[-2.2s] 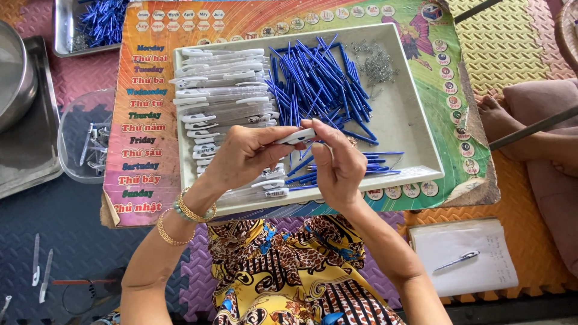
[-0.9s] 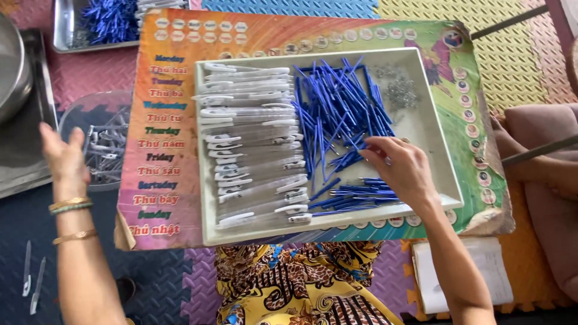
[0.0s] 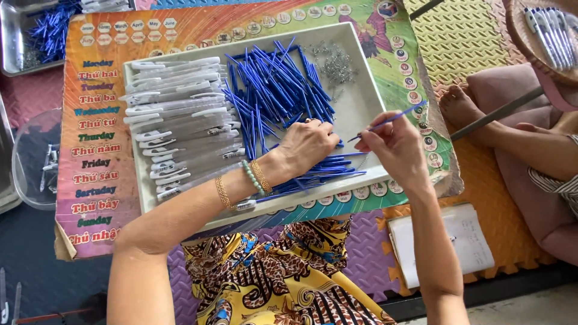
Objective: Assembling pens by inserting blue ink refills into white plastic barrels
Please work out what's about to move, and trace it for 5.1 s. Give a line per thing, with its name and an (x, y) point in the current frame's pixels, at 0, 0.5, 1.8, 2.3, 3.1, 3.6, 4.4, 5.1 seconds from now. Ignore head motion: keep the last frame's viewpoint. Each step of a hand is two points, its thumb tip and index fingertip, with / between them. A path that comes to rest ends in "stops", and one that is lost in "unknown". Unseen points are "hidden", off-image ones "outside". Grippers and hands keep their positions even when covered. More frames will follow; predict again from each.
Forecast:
white pen barrel with clip: hidden hidden (207, 175) (182, 152) (186, 144) (211, 147) (231, 162) (238, 174)
thin blue ink refill: (388, 121) (388, 137) (316, 162) (284, 159) (282, 166) (280, 163) hidden hidden
short dark blue plastic tube: hidden hidden hidden hidden hidden hidden (330, 128) (297, 135)
left hand: (326, 140)/(326, 143) (317, 135)/(323, 139) (213, 185)/(213, 174) (196, 163)/(190, 151) (168, 138)/(165, 132) (192, 144)/(193, 138) (241, 169)/(243, 147) (244, 176)/(253, 148)
right hand: (364, 136)/(370, 125) (363, 139)/(371, 138) (285, 169)/(291, 162) (259, 167)/(261, 159) (248, 166)/(256, 162) (237, 165)/(243, 133) (335, 134)/(339, 128) (285, 155)/(288, 139)

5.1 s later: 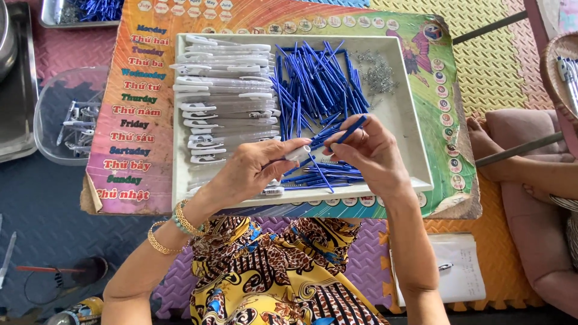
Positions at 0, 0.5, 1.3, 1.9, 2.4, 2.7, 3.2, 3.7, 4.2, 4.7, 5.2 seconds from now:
white pen barrel with clip: (289, 158) (289, 162) (286, 159) (290, 162) (288, 159) (288, 156) (290, 151) outside outside (45, 107) (45, 107)
short dark blue plastic tube: (349, 132) (332, 144) (329, 144) (334, 146) (334, 144) (332, 141) hidden hidden hidden hidden hidden
tiny metal spring: hidden hidden hidden hidden hidden hidden hidden hidden hidden (378, 113) (332, 146)
left hand: (294, 161)/(308, 136) (290, 169)/(309, 144) (286, 166)/(304, 145) (297, 173)/(312, 149) (294, 169)/(311, 146) (296, 167)/(311, 142) (294, 162)/(307, 135) outside (22, 96)/(12, 95) (219, 93)/(225, 75) (324, 152)/(328, 137)
right hand: (333, 149)/(339, 134) (313, 156)/(314, 148) (327, 142)/(325, 136) (322, 150)/(321, 143) (318, 146)/(319, 140) (318, 143)/(328, 128) (329, 155)/(321, 123) (373, 127)/(367, 119) (384, 109)/(384, 103) (383, 113)/(382, 104) (326, 154)/(335, 146)

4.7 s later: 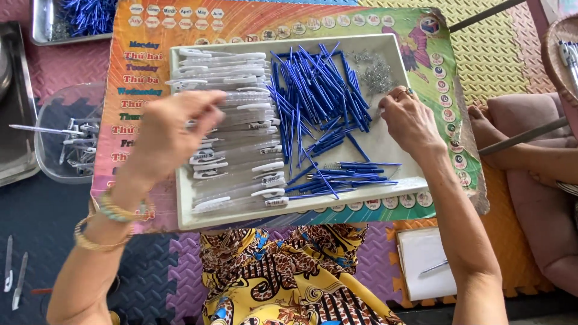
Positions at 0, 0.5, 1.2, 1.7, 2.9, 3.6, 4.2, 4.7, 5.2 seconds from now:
white pen barrel with clip: hidden hidden hidden hidden (243, 171) (261, 174) (273, 147) (280, 152) (287, 157)
thin blue ink refill: hidden hidden (376, 154) (368, 153) (318, 157) (319, 161) hidden hidden hidden
short dark blue plastic tube: hidden hidden hidden hidden hidden hidden hidden (337, 154) (322, 161)
tiny metal spring: (378, 116) (335, 158) (292, 136) (309, 144) hidden hidden hidden hidden hidden
left hand: (218, 114)/(223, 96) (327, 165)/(330, 149) (281, 131)/(288, 127) (292, 138)/(300, 134) (258, 174)/(260, 161) (274, 175)/(277, 164) (279, 159)/(280, 141) (286, 160)/(290, 143) (298, 169)/(301, 155)
right hand: (384, 116)/(382, 107) (329, 166)/(338, 159) (353, 155)/(359, 155) (357, 151)/(368, 149) (311, 161)/(315, 156) (297, 168)/(300, 155) (322, 157)/(323, 150) (331, 160)/(334, 151) (318, 171)/(319, 154)

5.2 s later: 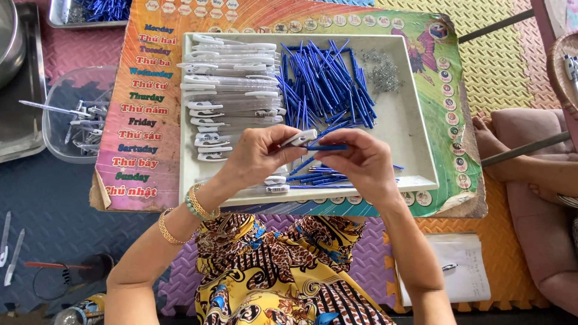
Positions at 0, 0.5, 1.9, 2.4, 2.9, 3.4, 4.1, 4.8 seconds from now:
white pen barrel with clip: (293, 142) (290, 147) (289, 148) (283, 143) (271, 142) (267, 141) (274, 148) (281, 148)
short dark blue plastic tube: (327, 148) (342, 134) (331, 139) (331, 131) (329, 127) (321, 127) (315, 138) hidden
left hand: (303, 154)/(307, 141) (295, 156)/(301, 138) (295, 157)/(301, 141) (286, 153)/(292, 135) (278, 151)/(281, 133) (274, 151)/(278, 133) (278, 158)/(285, 140) (289, 157)/(295, 138)
right hand: (323, 158)/(325, 140) (361, 135)/(357, 129) (329, 141)/(331, 134) (339, 130)/(339, 126) (342, 124)/(345, 123) (331, 125)/(331, 117) (317, 140)/(314, 130) (310, 145)/(305, 132)

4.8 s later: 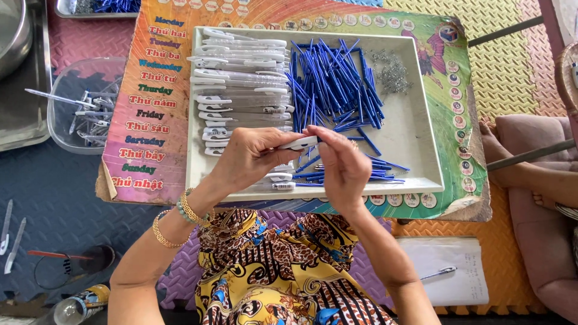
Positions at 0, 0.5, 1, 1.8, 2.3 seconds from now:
white pen barrel with clip: (293, 145) (295, 148) (173, 130) (68, 115) (60, 93)
right hand: (321, 143)/(317, 130) (327, 152)/(319, 133) (373, 138)/(370, 127) (338, 143)/(323, 133) (338, 130)/(336, 126)

